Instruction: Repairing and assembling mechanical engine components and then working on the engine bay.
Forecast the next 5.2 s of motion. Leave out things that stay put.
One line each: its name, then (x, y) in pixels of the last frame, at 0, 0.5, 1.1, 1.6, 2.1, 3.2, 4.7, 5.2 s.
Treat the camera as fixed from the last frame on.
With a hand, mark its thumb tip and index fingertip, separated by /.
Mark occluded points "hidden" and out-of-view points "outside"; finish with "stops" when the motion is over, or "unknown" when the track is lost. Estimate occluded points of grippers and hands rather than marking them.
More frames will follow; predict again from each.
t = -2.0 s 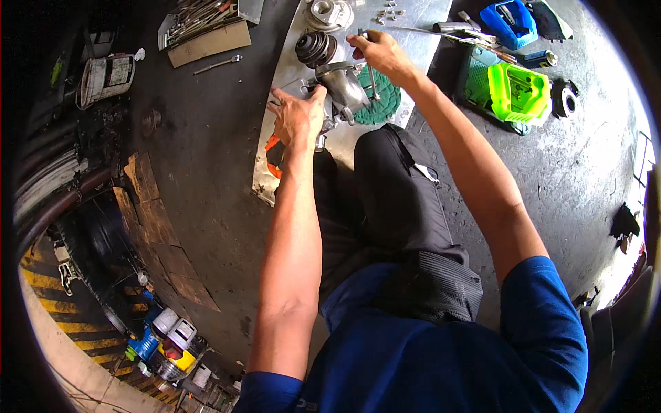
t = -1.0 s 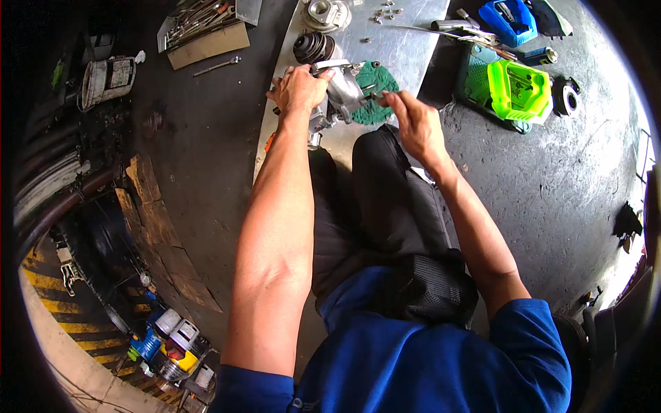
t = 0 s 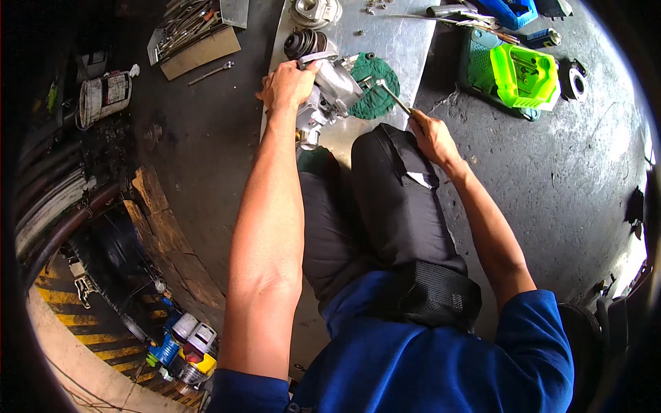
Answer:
silver turbocharger housing: (326, 94) (332, 98) (337, 98) (341, 96) (340, 97) (325, 90) stops
silver combination wrench: (402, 105) (394, 89) (378, 59) (375, 56) (369, 58) (400, 102) stops
left hand: (319, 63)/(302, 64) (325, 70)/(305, 70) (330, 75)/(306, 75) (335, 82)/(312, 83) (333, 71)/(309, 80) (320, 53)/(296, 70) (317, 51)/(292, 70) (319, 58)/(298, 67)
right hand: (412, 120)/(412, 112) (399, 92)/(403, 97) (375, 65)/(394, 66) (366, 60)/(388, 57) (361, 64)/(373, 59) (416, 116)/(413, 110) (409, 115)/(411, 113) (409, 104)/(413, 108)

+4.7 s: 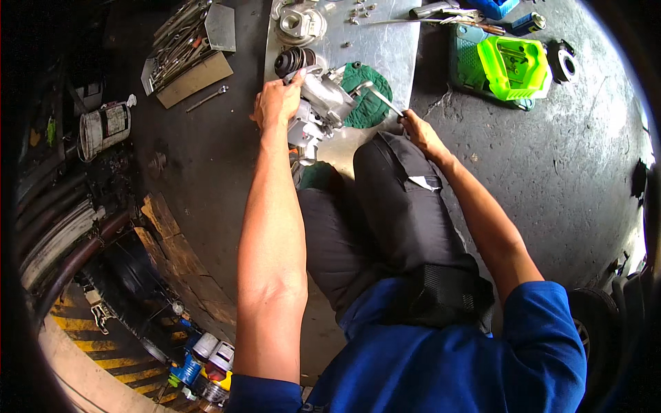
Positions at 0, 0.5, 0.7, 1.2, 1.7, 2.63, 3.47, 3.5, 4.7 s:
right hand: (405, 121)/(406, 119) (402, 112)/(407, 115) (392, 99)/(389, 99) (399, 113)/(402, 111) (413, 118)/(418, 113) (358, 89)/(358, 90) (358, 94)/(359, 95) (359, 97)/(362, 98) (362, 94)/(355, 95)

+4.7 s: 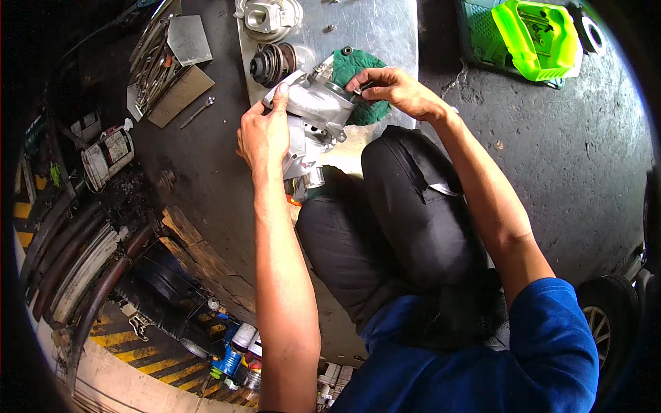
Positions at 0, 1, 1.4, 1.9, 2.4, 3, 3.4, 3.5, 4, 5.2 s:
small flanged nut: (358, 91) (382, 90) (382, 91) (376, 94) (373, 98) (385, 109) hidden hidden hidden (370, 107)
right hand: (356, 90)/(349, 91) (394, 91)/(377, 82) (398, 93)/(376, 84) (395, 92)/(378, 95) (391, 96)/(377, 102) (394, 101)/(385, 104) (375, 118)/(370, 122) (375, 118)/(369, 120) (352, 92)/(355, 99) (376, 112)/(364, 102)

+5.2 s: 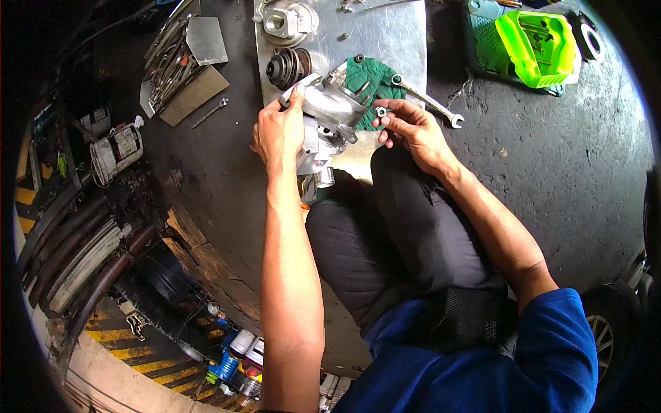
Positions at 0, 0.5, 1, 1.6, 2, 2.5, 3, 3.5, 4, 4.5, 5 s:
small flanged nut: (381, 112) (376, 115) (376, 118) (379, 114) (380, 115) (371, 101) (376, 103) (367, 97) stops
right hand: (386, 115)/(375, 106) (381, 122)/(373, 111) (381, 123)/(374, 116) (385, 115)/(376, 111) (382, 117)/(376, 113) (374, 102)/(370, 105) (382, 96)/(374, 98) (371, 94)/(367, 91) (370, 97)/(368, 93) (363, 81)/(377, 95) (357, 89)/(379, 101)

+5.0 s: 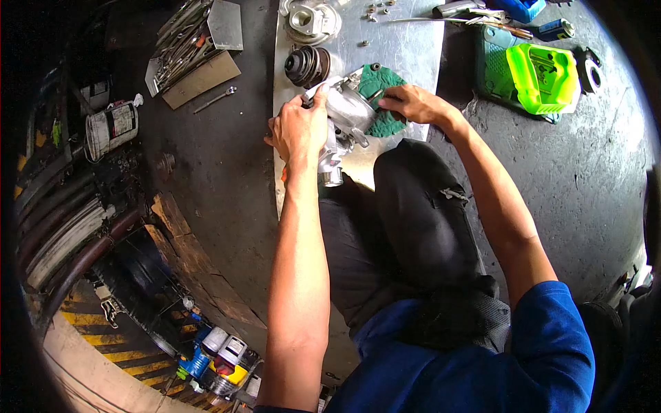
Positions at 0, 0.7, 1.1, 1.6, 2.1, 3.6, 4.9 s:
left hand: (327, 88)/(309, 96) (328, 89)/(313, 99) (327, 90)/(311, 99) (327, 89)/(310, 99) (328, 91)/(308, 102) (321, 99)/(297, 104) (361, 146)/(309, 130)
right hand: (372, 95)/(389, 110) (391, 86)/(398, 115) (382, 104)/(386, 106) (378, 106)/(380, 106) (379, 106)/(385, 109) (400, 154)/(408, 149) (364, 175)/(374, 153)

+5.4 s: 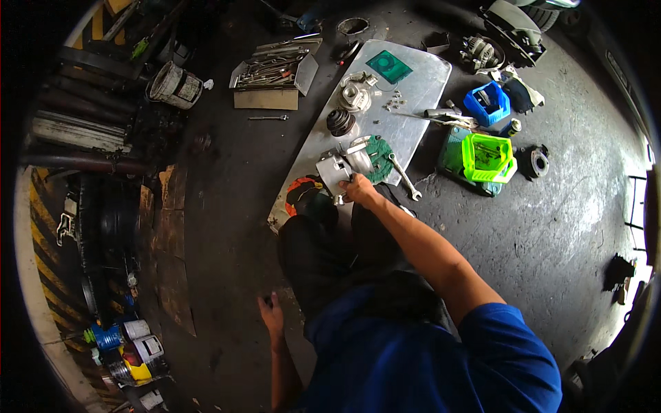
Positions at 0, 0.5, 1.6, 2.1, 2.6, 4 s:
silver turbocharger housing: (342, 170) (339, 171) (341, 187) (351, 197) (347, 200) (268, 175)
left hand: (275, 289)/(261, 285) (292, 314)/(291, 309) (298, 296)/(283, 286) (298, 303)/(284, 292) (310, 290)/(294, 275) outside/(227, 395)
right hand: (340, 183)/(345, 182) (328, 187)/(351, 176) (342, 214)/(368, 184) (352, 225)/(375, 199) (354, 224)/(370, 213) (540, 342)/(546, 335)

